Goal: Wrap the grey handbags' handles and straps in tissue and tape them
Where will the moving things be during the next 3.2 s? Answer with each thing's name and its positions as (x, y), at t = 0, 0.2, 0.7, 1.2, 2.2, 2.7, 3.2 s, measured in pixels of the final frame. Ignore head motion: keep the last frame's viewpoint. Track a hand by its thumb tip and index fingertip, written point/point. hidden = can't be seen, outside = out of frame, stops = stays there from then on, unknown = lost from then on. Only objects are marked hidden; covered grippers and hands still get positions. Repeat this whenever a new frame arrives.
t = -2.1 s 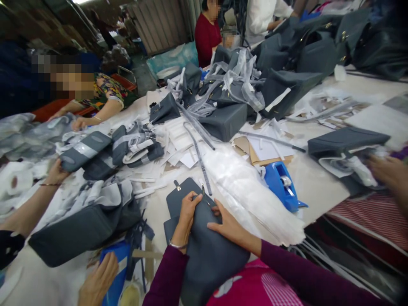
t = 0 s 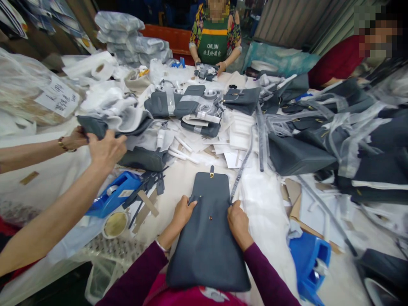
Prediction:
grey handbag with gold buckle: (209, 234) (210, 232) (212, 231) (213, 236) (215, 230) (215, 233) (215, 219)
left hand: (195, 202)/(190, 204) (195, 201)/(191, 203) (195, 203)/(191, 200) (214, 226)/(217, 212) (210, 228)/(218, 212) (210, 226)/(218, 213) (210, 221)/(217, 212)
right hand: (233, 207)/(234, 206) (235, 208)/(236, 205) (228, 209)/(221, 204) (216, 215)/(215, 204) (217, 201)/(213, 200) unknown

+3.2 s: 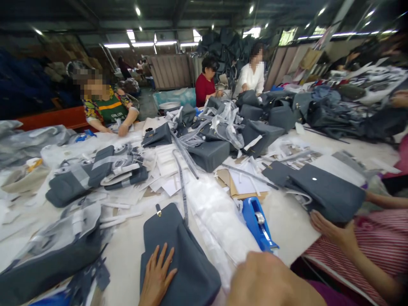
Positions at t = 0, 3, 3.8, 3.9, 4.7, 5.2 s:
grey handbag with gold buckle: (175, 259) (177, 248) (177, 249) (179, 251) (181, 269) (172, 285)
translucent tissue sheet: (247, 178) hidden (248, 178) (250, 177) (209, 172) (172, 255)
left hand: (171, 267)/(173, 250) (175, 268)/(173, 248) (174, 268)/(173, 249) (174, 268)/(173, 249) (175, 272)/(174, 252) (161, 266)/(166, 252)

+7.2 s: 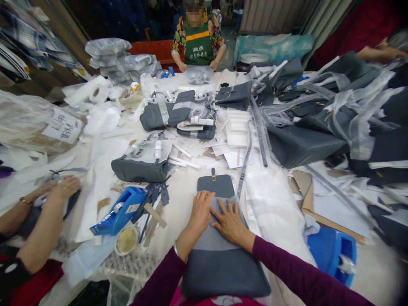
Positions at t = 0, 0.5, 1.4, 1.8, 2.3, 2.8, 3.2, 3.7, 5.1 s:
grey handbag with gold buckle: (222, 242) (224, 228) (222, 244) (221, 238) (221, 238) (220, 234) (219, 219) (220, 237) (213, 208)
white folded tissue strip: (182, 150) (182, 150) (182, 150) (182, 150) (182, 150) (182, 150) (182, 153) (202, 181) (180, 149)
left hand: (204, 207)/(212, 196) (214, 206)/(209, 202) (214, 207)/(209, 205) (217, 213)/(213, 202) (214, 212)/(211, 204) (220, 224)/(220, 206) stops
right hand: (211, 225)/(209, 207) (216, 213)/(220, 201) (223, 215)/(227, 205) (226, 208)/(224, 203) (227, 208)/(224, 206) (228, 206)/(230, 201) (192, 167)/(189, 164) (224, 186)/(216, 181) (190, 160)/(187, 156)

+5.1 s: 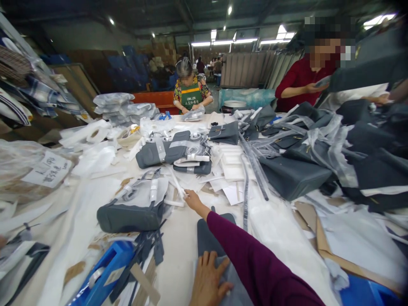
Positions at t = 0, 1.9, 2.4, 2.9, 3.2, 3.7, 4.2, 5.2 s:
grey handbag with gold buckle: (222, 263) (229, 226) (231, 245) (234, 268) outside outside outside outside
translucent tissue sheet: (231, 285) hidden hidden (236, 284) (238, 298) stops
right hand: (190, 199)/(187, 194) (227, 247)/(224, 239) unknown

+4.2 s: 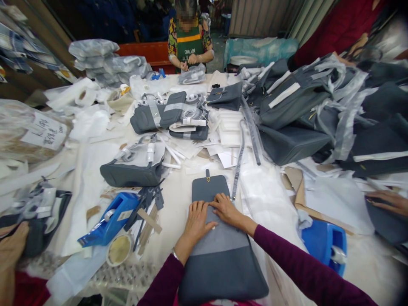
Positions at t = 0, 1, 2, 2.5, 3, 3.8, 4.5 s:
grey handbag with gold buckle: (218, 242) (219, 241) (219, 259) (217, 262) (219, 260) (217, 254) (217, 258)
translucent tissue sheet: (217, 229) (219, 230) (214, 244) (211, 247) (211, 246) (205, 244) (219, 247)
left hand: (218, 224)/(211, 206) (219, 228)/(215, 209) (213, 239)/(210, 216) (206, 240)/(195, 212) (204, 237)/(195, 211) (198, 228)/(194, 210) (199, 241)/(209, 227)
right hand: (214, 211)/(210, 206) (217, 205)/(215, 203) (219, 226)/(220, 227) (212, 232)/(215, 234) (211, 232)/(216, 233) (213, 237)/(207, 234) (236, 234)/(232, 226)

